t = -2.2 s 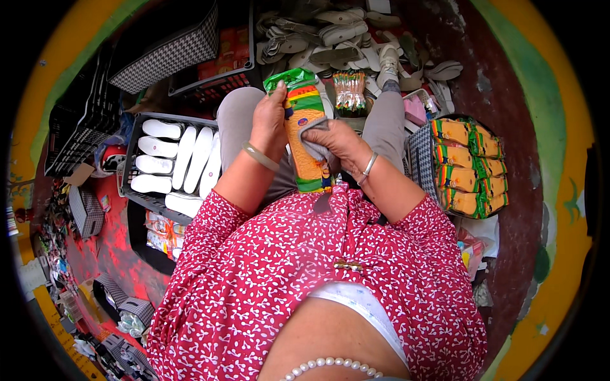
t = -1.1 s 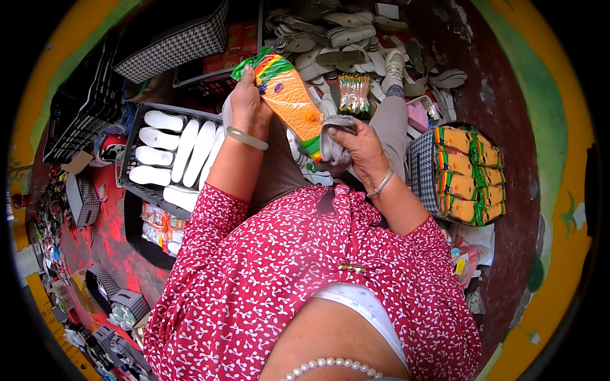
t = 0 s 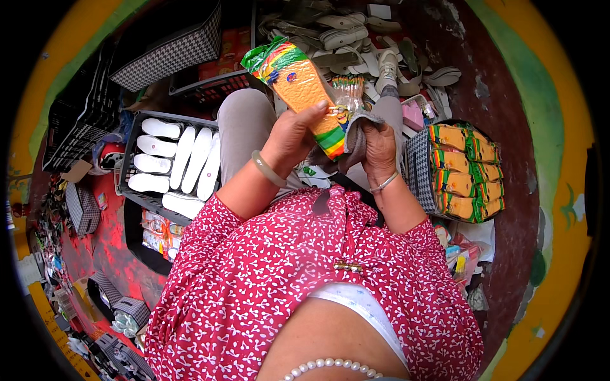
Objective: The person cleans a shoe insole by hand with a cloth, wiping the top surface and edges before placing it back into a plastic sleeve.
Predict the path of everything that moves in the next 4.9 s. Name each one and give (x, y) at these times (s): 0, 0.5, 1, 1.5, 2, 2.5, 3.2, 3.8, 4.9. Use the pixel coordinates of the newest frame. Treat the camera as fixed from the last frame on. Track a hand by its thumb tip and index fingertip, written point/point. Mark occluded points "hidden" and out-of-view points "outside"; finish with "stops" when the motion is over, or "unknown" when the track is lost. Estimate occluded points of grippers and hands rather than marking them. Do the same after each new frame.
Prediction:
packaged orange insoles: (301, 93) (281, 88) (292, 87) (300, 93) (289, 92) (295, 93) (332, 109) (339, 113) (328, 102)
gray cloth: (356, 138) (366, 138) (348, 139) (358, 139) (355, 148) (360, 136) (342, 139) (358, 141) (347, 156)
left hand: (322, 102)/(332, 96) (298, 92)/(306, 88) (322, 108)/(324, 96) (331, 112)/(333, 101) (312, 103)/(319, 94) (325, 109)/(327, 96) (335, 141)/(341, 138) (341, 145)/(352, 129) (335, 128)/(339, 117)
right hand: (362, 119)/(356, 115) (399, 118)/(372, 110) (346, 126)/(344, 117) (366, 113)/(354, 119) (363, 131)/(349, 118) (377, 119)/(363, 111) (342, 119)/(341, 115) (364, 122)/(353, 121) (338, 145)/(333, 145)

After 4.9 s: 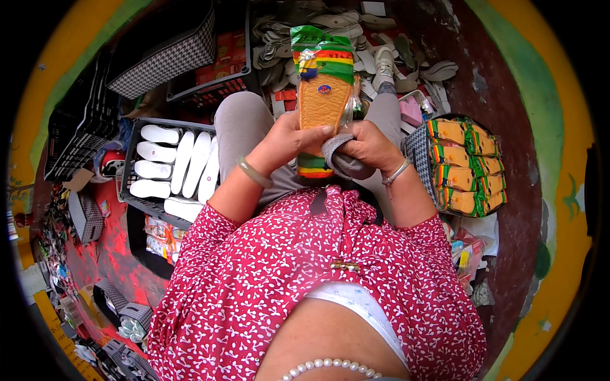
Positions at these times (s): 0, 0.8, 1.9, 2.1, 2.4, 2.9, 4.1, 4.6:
packaged orange insoles: (321, 103) (267, 91) (323, 134) (322, 132) (321, 148) (327, 149) (318, 149) (312, 151)
gray cloth: (343, 156) (385, 135) (353, 118) (381, 109) (353, 91) (362, 98) (356, 110) (358, 116)
left hand: (329, 128)/(333, 117) (258, 86)/(278, 83) (341, 107)/(344, 79) (331, 103)/(337, 79) (337, 102)/(348, 74) (360, 123)/(375, 89) (352, 123)/(360, 103) (339, 132)/(349, 114)
right hand: (332, 145)/(328, 145) (401, 112)/(387, 111) (361, 87)/(349, 88) (397, 83)/(384, 81) (339, 110)/(336, 83) (369, 65)/(358, 66) (360, 93)/(364, 80) (367, 91)/(369, 88)

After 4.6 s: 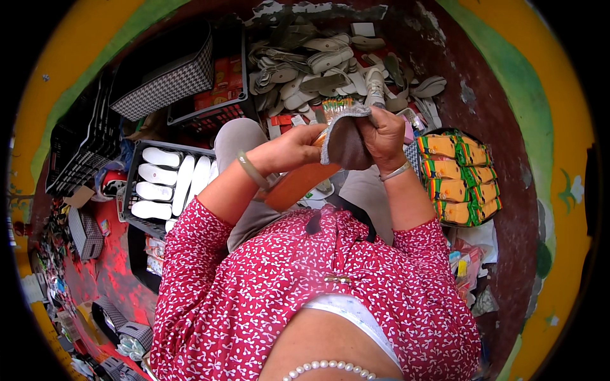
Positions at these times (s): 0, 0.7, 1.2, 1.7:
packaged orange insoles: (305, 174) (286, 157) (301, 157) (310, 166)
gray cloth: (346, 139) (413, 135) (373, 153) (349, 149)
left hand: (329, 155)/(338, 137) (293, 143)/(302, 126) (312, 147)/(318, 124) (329, 152)/(337, 128)
right hand: (353, 115)/(356, 111) (439, 110)/(419, 102) (382, 110)/(345, 114) (362, 114)/(357, 109)

